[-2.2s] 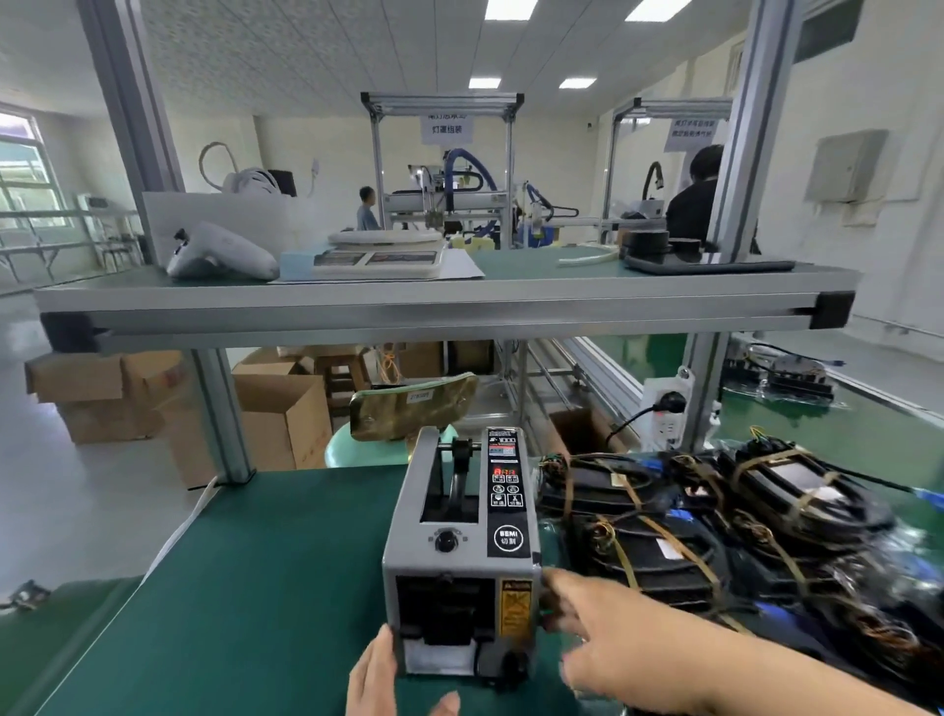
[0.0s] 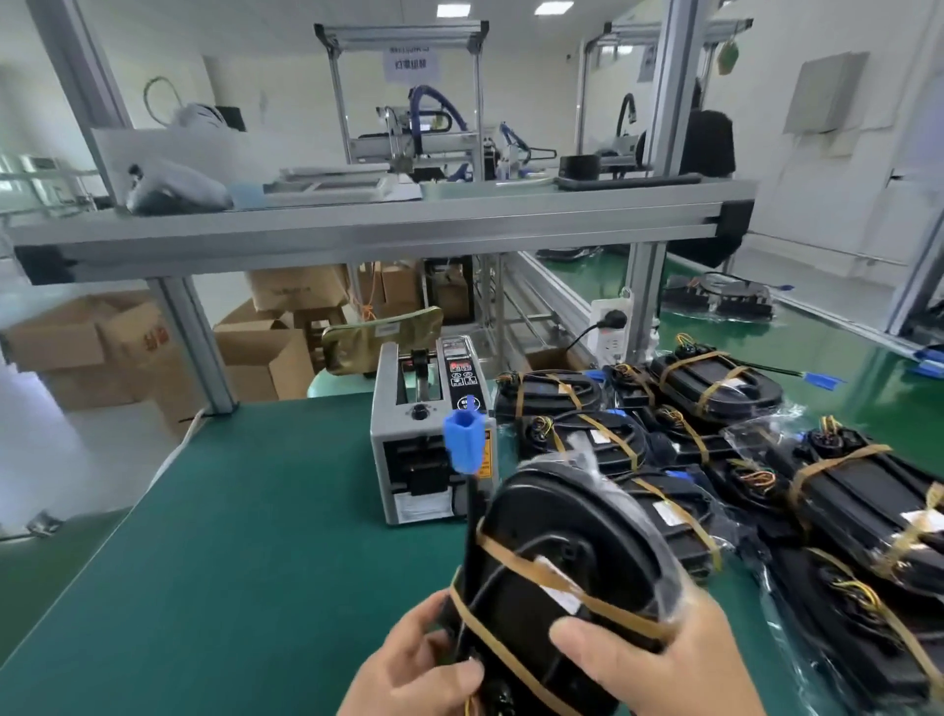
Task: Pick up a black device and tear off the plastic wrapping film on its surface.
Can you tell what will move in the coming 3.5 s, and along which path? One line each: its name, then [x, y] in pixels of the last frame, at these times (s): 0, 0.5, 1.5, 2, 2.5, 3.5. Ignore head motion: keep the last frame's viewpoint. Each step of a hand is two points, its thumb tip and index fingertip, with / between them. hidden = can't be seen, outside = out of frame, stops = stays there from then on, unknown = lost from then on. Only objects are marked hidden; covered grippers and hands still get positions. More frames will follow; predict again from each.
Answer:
black oval lamp device with plastic film and blue connector: [568, 590] [514, 589] [519, 580] [506, 608] [498, 620] [513, 580]
left hand: outside/[480, 612] [407, 541]/[380, 448] [447, 479]/[476, 481] [438, 460]/[442, 473] [482, 518]/[479, 531] [491, 516]/[506, 486]
right hand: [585, 664]/[592, 565] [503, 650]/[499, 510] [515, 638]/[499, 504] [494, 663]/[481, 527] [492, 649]/[476, 521] [500, 615]/[485, 502]

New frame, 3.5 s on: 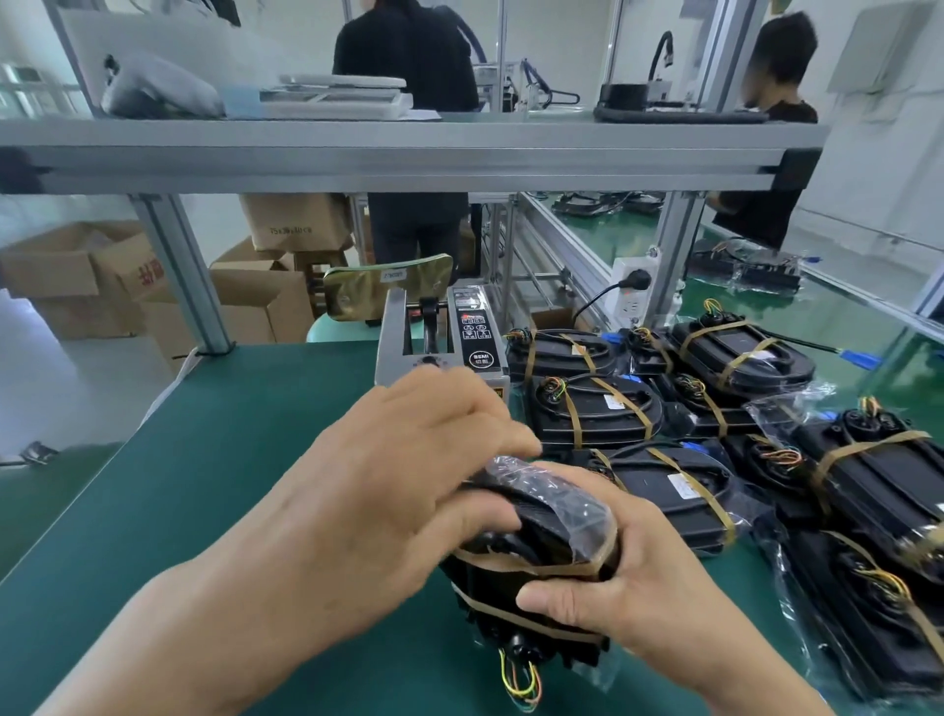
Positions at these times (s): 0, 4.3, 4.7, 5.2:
black oval lamp device with plastic film and blue connector: [534, 558] hidden [570, 567] [578, 569]

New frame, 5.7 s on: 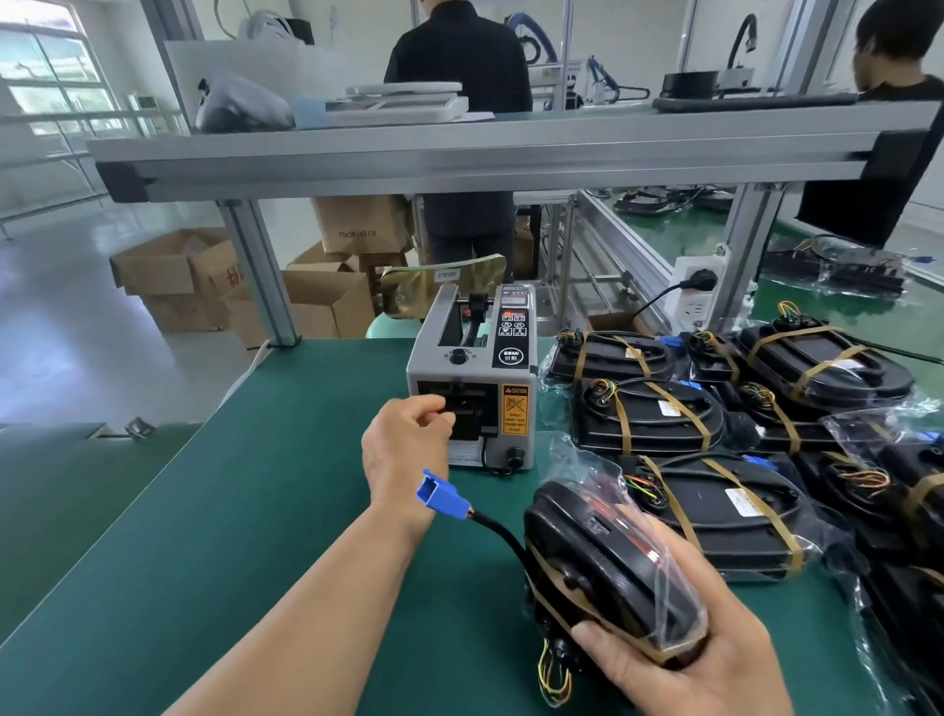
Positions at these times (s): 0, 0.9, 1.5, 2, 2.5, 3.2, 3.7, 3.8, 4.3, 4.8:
black oval lamp device with plastic film and blue connector: [609, 576] hidden hidden hidden [591, 603] [596, 597] [607, 605] [610, 609] [604, 609] hidden
small piece of black tape: hidden hidden hidden hidden [533, 541] hidden hidden hidden [567, 582] hidden

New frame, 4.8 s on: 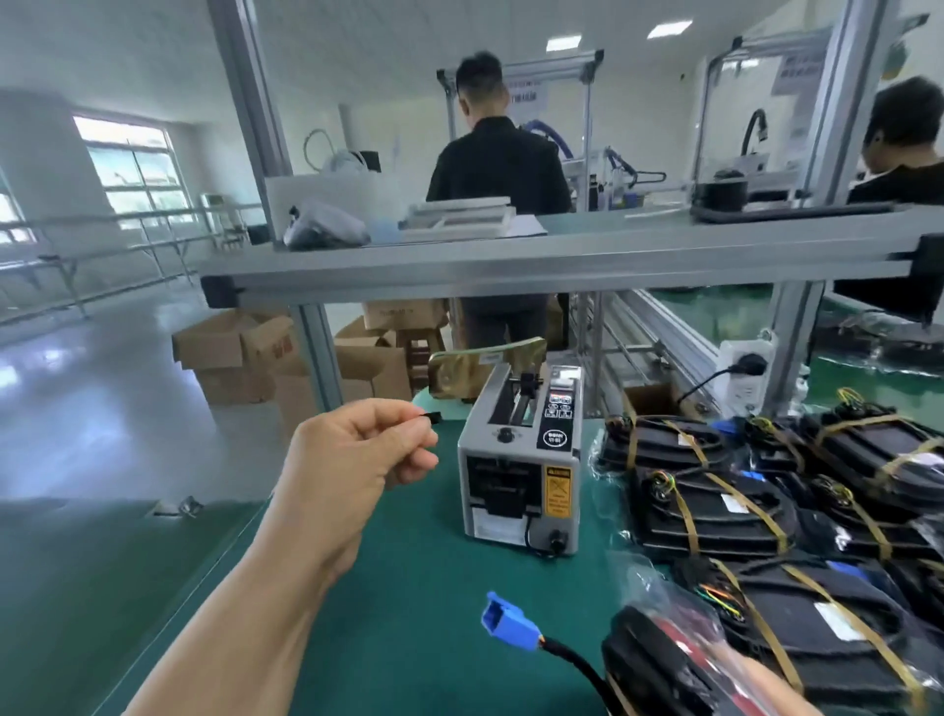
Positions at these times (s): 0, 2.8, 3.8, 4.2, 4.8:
small piece of black tape: hidden hidden outside [592, 678] [583, 642]

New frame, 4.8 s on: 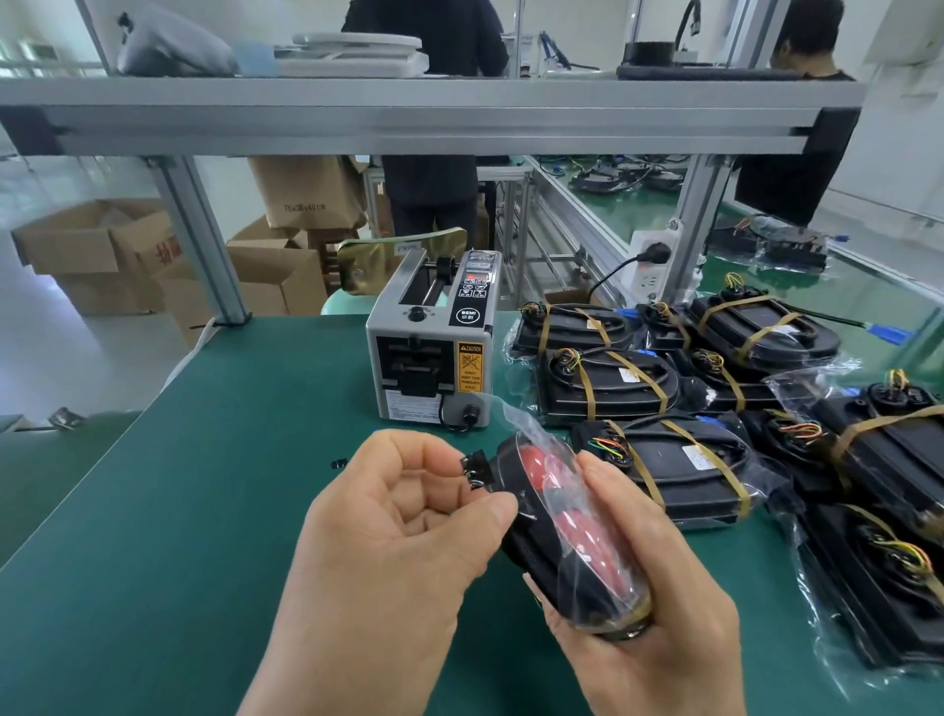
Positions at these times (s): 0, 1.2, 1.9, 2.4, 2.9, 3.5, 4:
black oval lamp device with plastic film and blue connector: [568, 534] [600, 534] [607, 530] [612, 527] [614, 529] [608, 530] [602, 535]
small piece of black tape: [476, 469] [348, 423] [451, 452] [584, 490] [590, 492] hidden hidden
left hand: [517, 503]/[479, 458] [374, 455]/[346, 430] unknown
right hand: [521, 575]/[581, 468] [539, 598]/[608, 471] unknown

